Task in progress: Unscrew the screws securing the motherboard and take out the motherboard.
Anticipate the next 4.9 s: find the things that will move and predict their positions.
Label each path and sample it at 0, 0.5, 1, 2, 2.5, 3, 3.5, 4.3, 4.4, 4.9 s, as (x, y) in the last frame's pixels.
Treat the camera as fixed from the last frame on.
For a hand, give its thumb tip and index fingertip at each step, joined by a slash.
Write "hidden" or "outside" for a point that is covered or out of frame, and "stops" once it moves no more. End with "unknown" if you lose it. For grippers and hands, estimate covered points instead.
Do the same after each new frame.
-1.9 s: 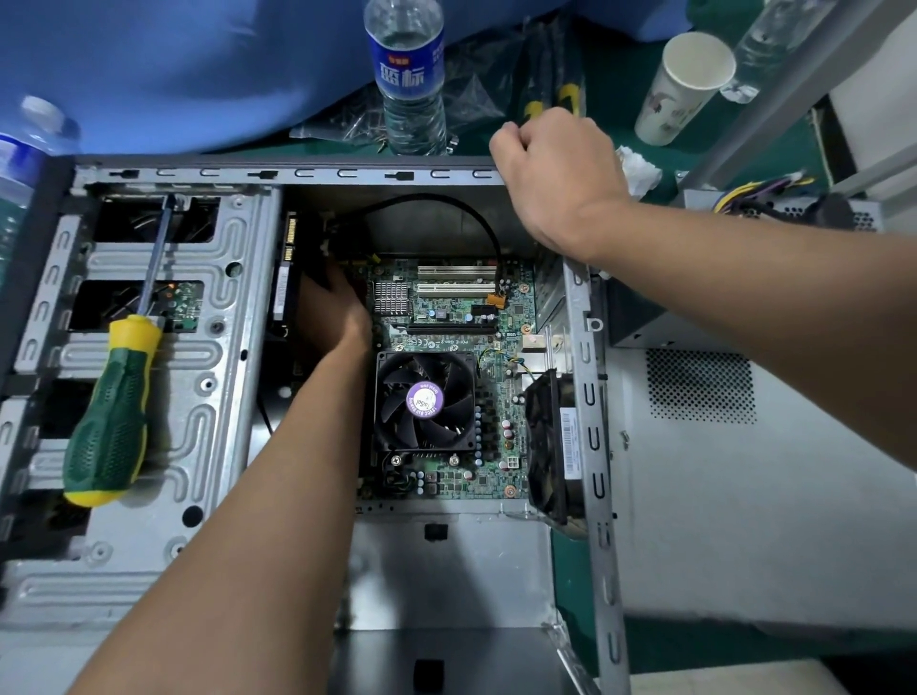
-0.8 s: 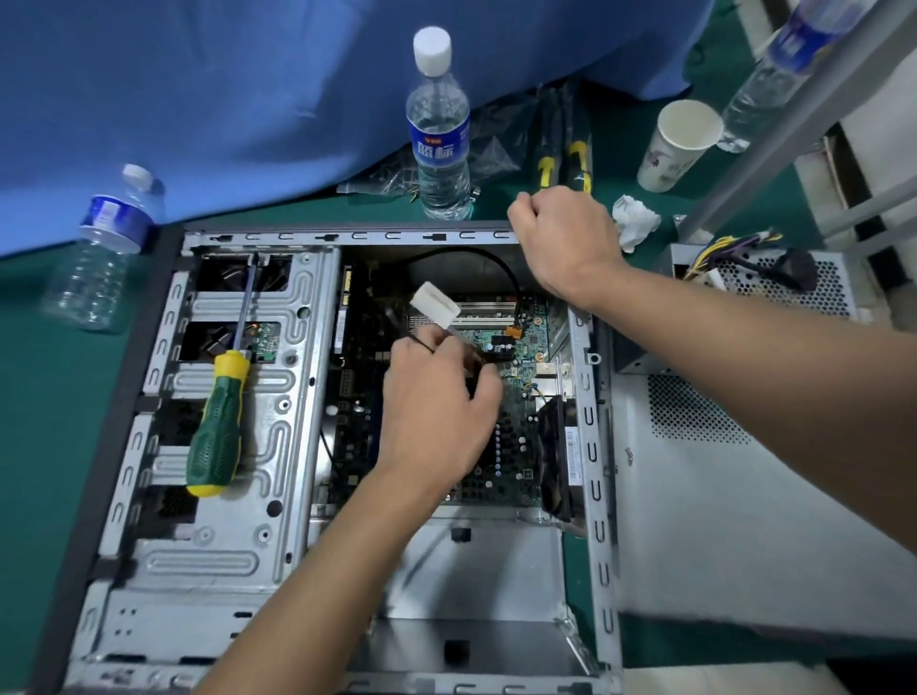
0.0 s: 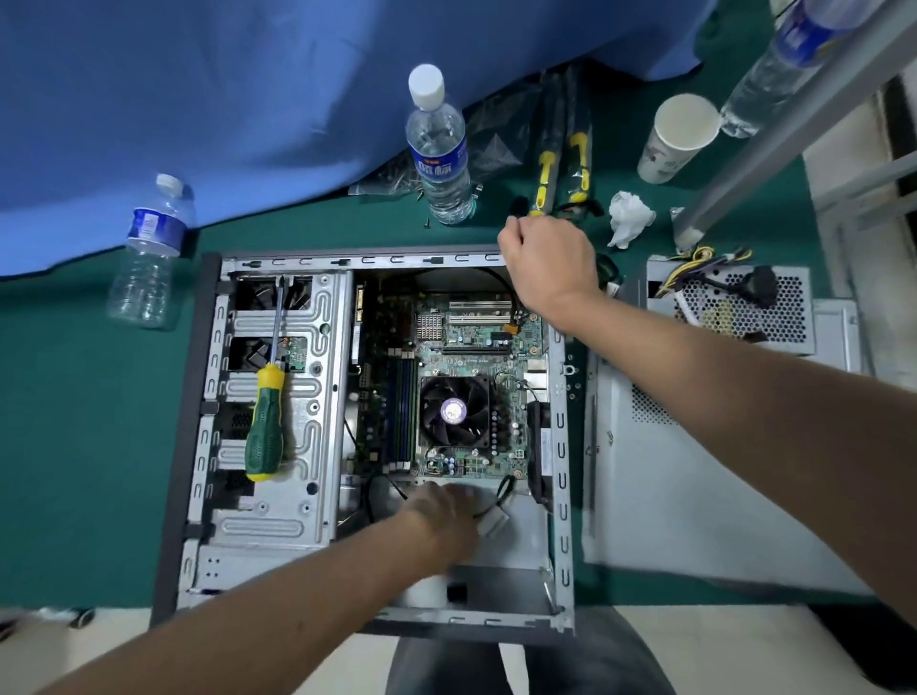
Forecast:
green and yellow screwdriver: (268, 397) (268, 397) (268, 397) (268, 397) (268, 397) (252, 408) stops
black cable with white tag: (494, 502) (499, 499) (484, 562) (415, 506) (455, 520) stops
left hand: (449, 533)/(476, 508) (423, 525)/(514, 475) (492, 557)/(503, 557) (499, 526)/(497, 516) (309, 397)/(292, 349) (289, 427)/(300, 386) (289, 427)/(297, 391) stops
right hand: (513, 218)/(523, 266) (516, 217)/(526, 264) (517, 217)/(528, 264) (516, 216)/(529, 261) (514, 217)/(526, 232) (390, 493)/(385, 488) (404, 482)/(378, 496) (383, 495)/(362, 495) (389, 510)/(367, 518) (490, 395)/(481, 351)

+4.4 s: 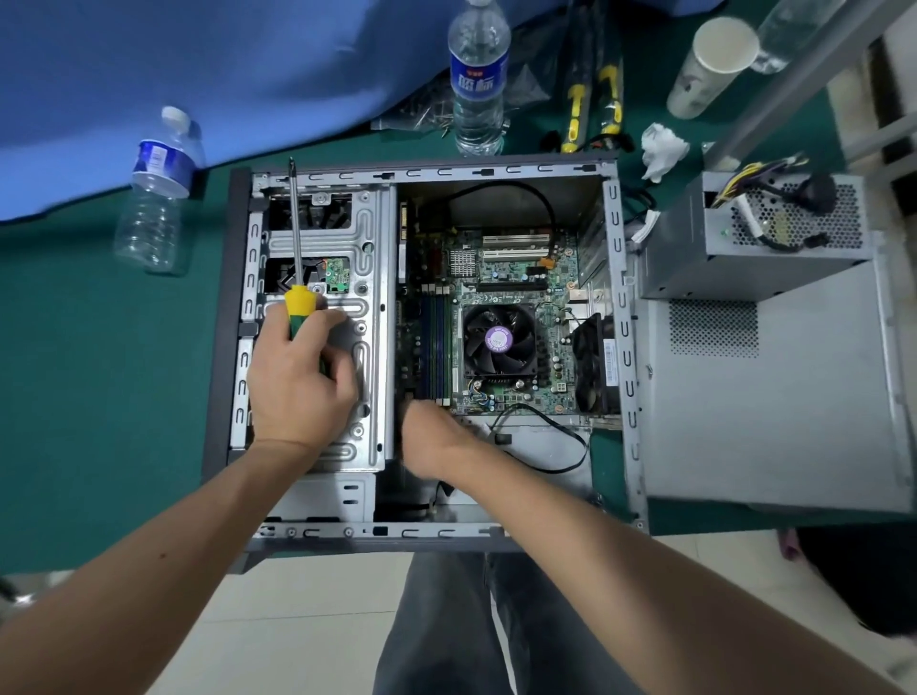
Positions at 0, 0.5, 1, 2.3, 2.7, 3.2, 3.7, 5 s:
green and yellow screwdriver: (301, 317) (298, 317) (295, 312) (665, 131) (603, 176) (585, 179) stops
left hand: (334, 347)/(341, 316) (335, 348)/(341, 316) (335, 344)/(345, 323) (379, 367)/(353, 223) (378, 378)/(375, 219) stops
right hand: (434, 443)/(414, 448) (546, 311)/(534, 266) (550, 314)/(560, 307) (643, 135)/(661, 113) (580, 182)/(602, 158) (567, 188)/(592, 168) stops

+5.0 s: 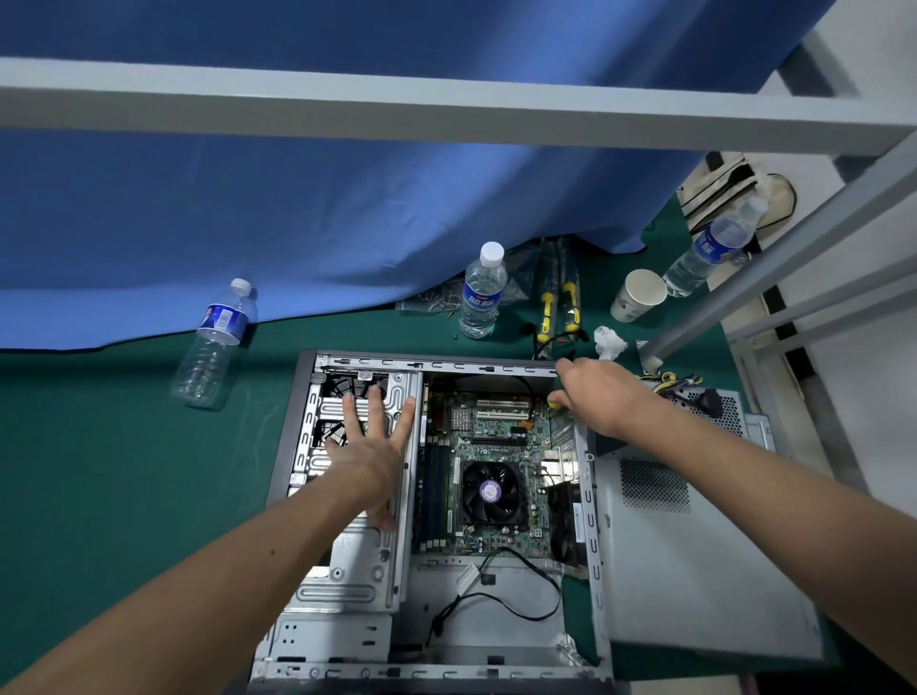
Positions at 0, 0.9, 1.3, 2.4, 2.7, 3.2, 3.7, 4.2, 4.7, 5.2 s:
left hand: (393, 527)/(404, 398) (394, 527)/(403, 398) (384, 517)/(402, 397) (410, 448)/(399, 403) stops
right hand: (548, 392)/(567, 378) (553, 405)/(546, 375) (557, 405)/(548, 376) (556, 399)/(543, 372) (538, 374)/(550, 358) (556, 388)/(542, 371) (563, 400)/(541, 374) (541, 392)/(546, 366) (537, 377)/(554, 357) (542, 379)/(548, 360)

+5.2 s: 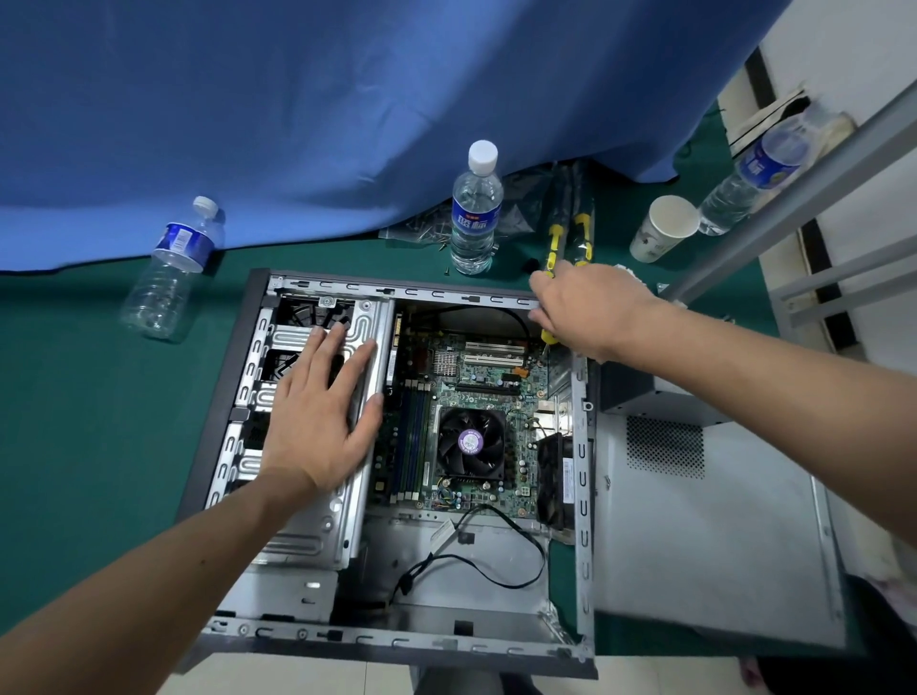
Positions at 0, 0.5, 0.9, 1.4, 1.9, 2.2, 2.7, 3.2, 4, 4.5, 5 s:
green and yellow screwdriver: (550, 332) (552, 332) (549, 332) (552, 332) (552, 335) (552, 335) (546, 337) (546, 338) (557, 349) (537, 378) (529, 452)
small motherboard screw: hidden hidden hidden hidden hidden hidden hidden hidden (441, 358) (404, 370) (452, 429)
left hand: (374, 391)/(366, 340) (373, 392)/(365, 341) (373, 392)/(366, 342) (374, 392)/(367, 342) (374, 391)/(367, 340) (375, 391)/(366, 340) (373, 392)/(365, 341) (372, 394)/(366, 342) (391, 388)/(375, 333) (393, 374)/(403, 365) (450, 424)/(456, 449)
right hand: (536, 312)/(546, 290) (557, 328)/(541, 303) (548, 325)/(540, 301) (551, 336)/(542, 310) (539, 326)/(547, 295) (545, 333)/(542, 299) (538, 322)/(542, 300) (549, 326)/(546, 328) (577, 334)/(574, 328) (567, 368)/(563, 361) (471, 483)/(476, 457)

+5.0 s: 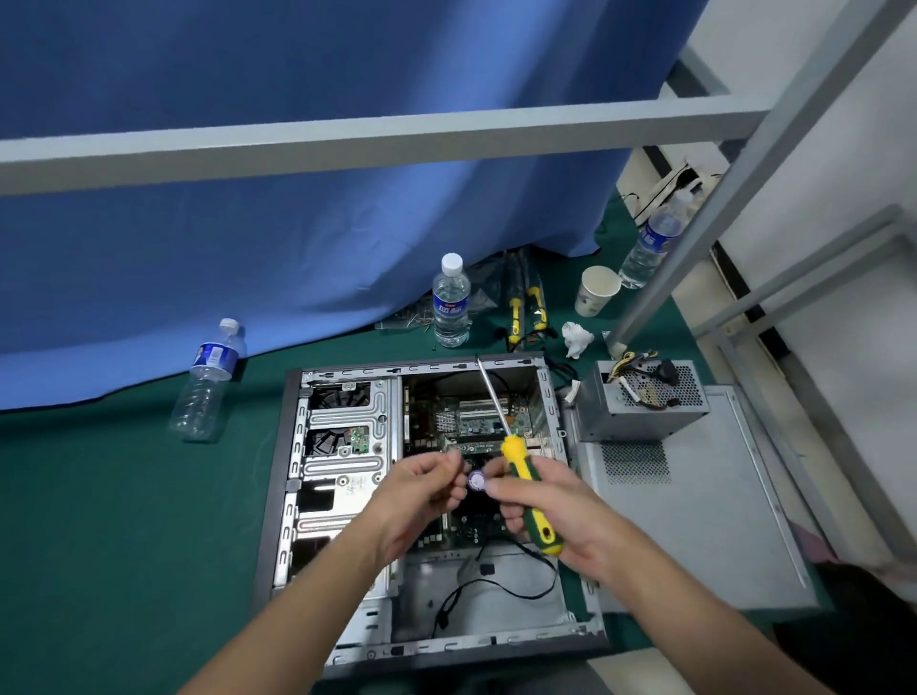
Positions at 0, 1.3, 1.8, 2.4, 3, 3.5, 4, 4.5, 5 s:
green and yellow screwdriver: (521, 466) (579, 479) (589, 392) (521, 388) (529, 397) (532, 389) (530, 400) (533, 407) (530, 410)
left hand: (463, 458)/(470, 476) (410, 437)/(381, 403) stops
right hand: (485, 495)/(485, 478) (577, 486)/(575, 492) (589, 414)/(587, 383) (499, 381)/(511, 372) (506, 385)/(514, 376) (507, 384)/(520, 375) (526, 392)/(514, 388) (503, 391)/(533, 389) (515, 413)/(507, 399)

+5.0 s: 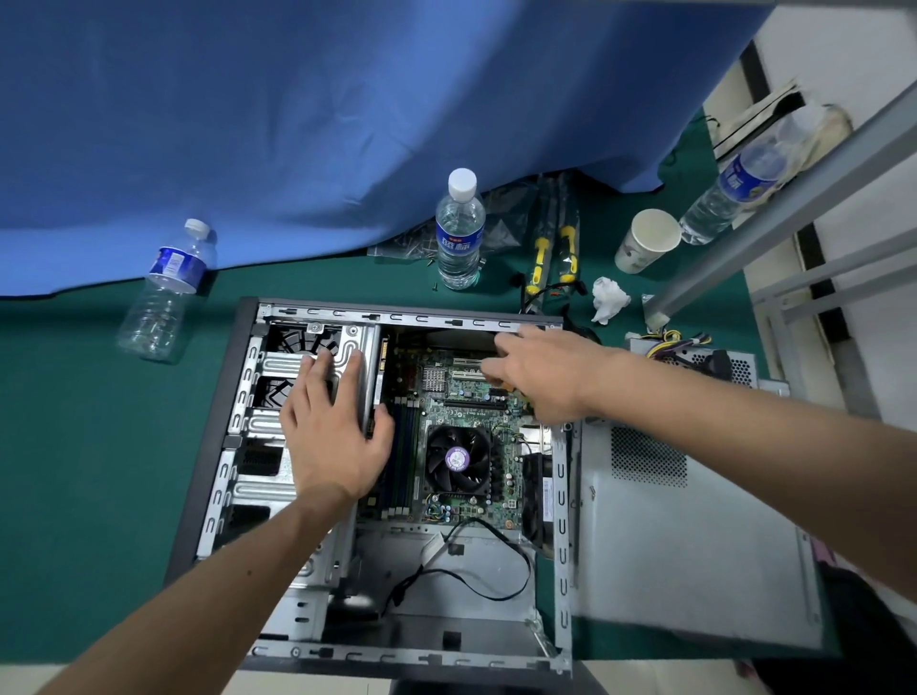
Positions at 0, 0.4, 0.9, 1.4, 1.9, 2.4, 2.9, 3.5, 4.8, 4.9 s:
right hand: (512, 394)/(506, 373) (525, 375)/(510, 351) (507, 372)/(526, 342) (511, 353)/(528, 336) (529, 368)/(512, 352) (514, 378)/(511, 346) (502, 365)/(521, 341) (520, 375)/(514, 340) (537, 362)/(510, 347) (525, 368)/(510, 342)

